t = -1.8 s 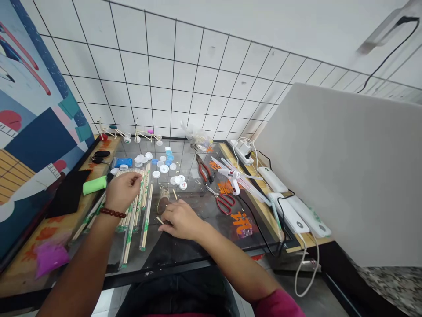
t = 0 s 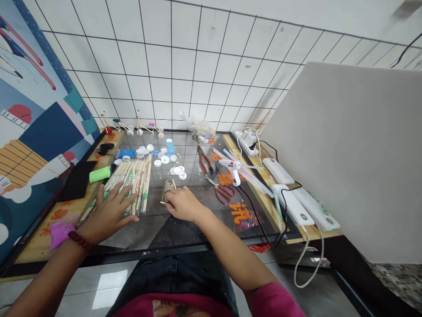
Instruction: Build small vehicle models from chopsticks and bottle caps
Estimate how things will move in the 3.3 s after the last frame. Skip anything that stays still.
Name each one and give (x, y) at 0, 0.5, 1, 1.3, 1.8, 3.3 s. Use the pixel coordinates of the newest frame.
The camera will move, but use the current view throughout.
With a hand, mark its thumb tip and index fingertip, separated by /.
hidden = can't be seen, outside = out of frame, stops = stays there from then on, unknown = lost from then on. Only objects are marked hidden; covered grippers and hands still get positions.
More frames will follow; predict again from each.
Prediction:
left hand: (136, 213)/(139, 196) (150, 168)/(156, 162) (153, 207)/(158, 184) (144, 214)/(152, 204) (157, 166)/(157, 159) (168, 193)/(171, 196)
right hand: (167, 205)/(168, 204) (166, 205)/(168, 203) (166, 205)/(167, 202) (166, 204)/(167, 202) (165, 205)/(168, 201) (175, 194)/(176, 193)

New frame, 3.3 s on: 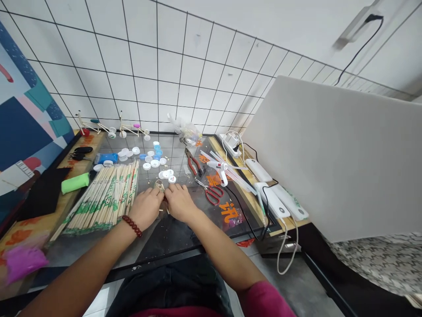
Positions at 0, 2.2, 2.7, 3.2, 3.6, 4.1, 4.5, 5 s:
white hot glue gun: (220, 168) (224, 164) (218, 165) (218, 166) (218, 165) (216, 163) (203, 167) (196, 174)
short wooden stick piece: hidden (143, 176) (145, 177) (148, 179) (160, 196) stops
left hand: (158, 199)/(161, 202) (149, 181)/(146, 179) (151, 182)/(147, 179) (153, 183)/(152, 179) (160, 198)/(162, 200) (169, 180)/(168, 172) (166, 174)/(162, 169) (160, 172)/(159, 165)
right hand: (166, 199)/(166, 197) (223, 172)/(227, 170) (213, 175)/(220, 170) (213, 176)/(219, 174) (211, 172)/(214, 172) (211, 167)/(210, 162) (198, 173)/(195, 168) (192, 181)/(189, 179)

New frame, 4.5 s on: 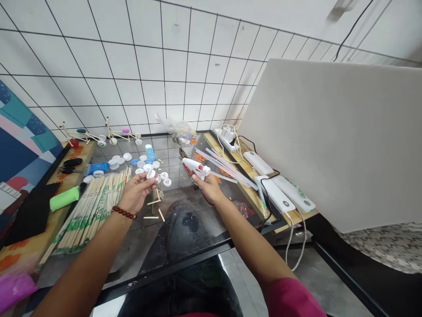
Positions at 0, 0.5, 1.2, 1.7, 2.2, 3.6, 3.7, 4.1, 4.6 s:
white hot glue gun: (196, 167) (189, 176) stops
white bottle cap: (151, 174) (151, 173) (150, 175) (150, 176) (139, 172) (154, 181) (156, 183) (153, 184) (150, 186)
left hand: (157, 180)/(152, 175) (151, 178)/(149, 170) (146, 176)/(148, 173) (152, 177)/(149, 174) (142, 176)/(142, 169) (160, 185)/(157, 178) (161, 187)/(158, 181) (154, 188)/(156, 185) (149, 183)/(149, 181)
right hand: (191, 175)/(188, 169) (185, 185)/(183, 182) (186, 183)/(184, 181) (192, 176)/(188, 183) (193, 175)/(189, 180) (185, 184)/(189, 181) stops

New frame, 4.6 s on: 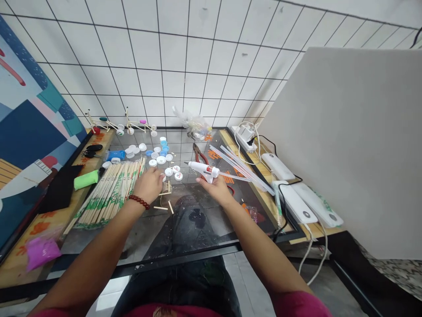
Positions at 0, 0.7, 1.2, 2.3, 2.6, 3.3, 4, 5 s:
white hot glue gun: (204, 169) (208, 166) (205, 168) (202, 172) (202, 173) (198, 178) (199, 178) (201, 174)
short wooden stick piece: (169, 186) (169, 186) (169, 186) (169, 186) (169, 183) (171, 176) (170, 177) (164, 181)
translucent white bottle cap: hidden (152, 154) (156, 153) (150, 174) (150, 174) (150, 174) (150, 174) hidden
left hand: (161, 174)/(162, 172) (150, 160)/(154, 161) (155, 157)/(156, 155) (168, 185)/(166, 189) (163, 179)/(166, 180) (178, 182)/(173, 180) (175, 180)/(172, 180) (164, 177)/(160, 175)
right hand: (197, 179)/(200, 175) (200, 175)/(203, 175) (199, 178)/(200, 175) (196, 180)/(197, 173) (194, 182)/(198, 175) (191, 188)/(193, 177) (191, 188)/(193, 176) (194, 182)/(196, 173)

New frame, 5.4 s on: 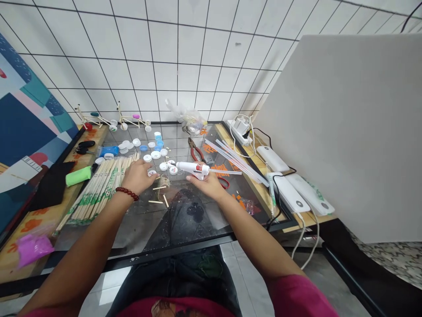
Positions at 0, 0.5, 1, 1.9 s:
white bottle cap: (152, 173) (148, 171) (150, 169) (152, 164)
left hand: (158, 174)/(153, 170) (152, 174)/(147, 169) (152, 175)/(155, 173) (155, 164)/(156, 161)

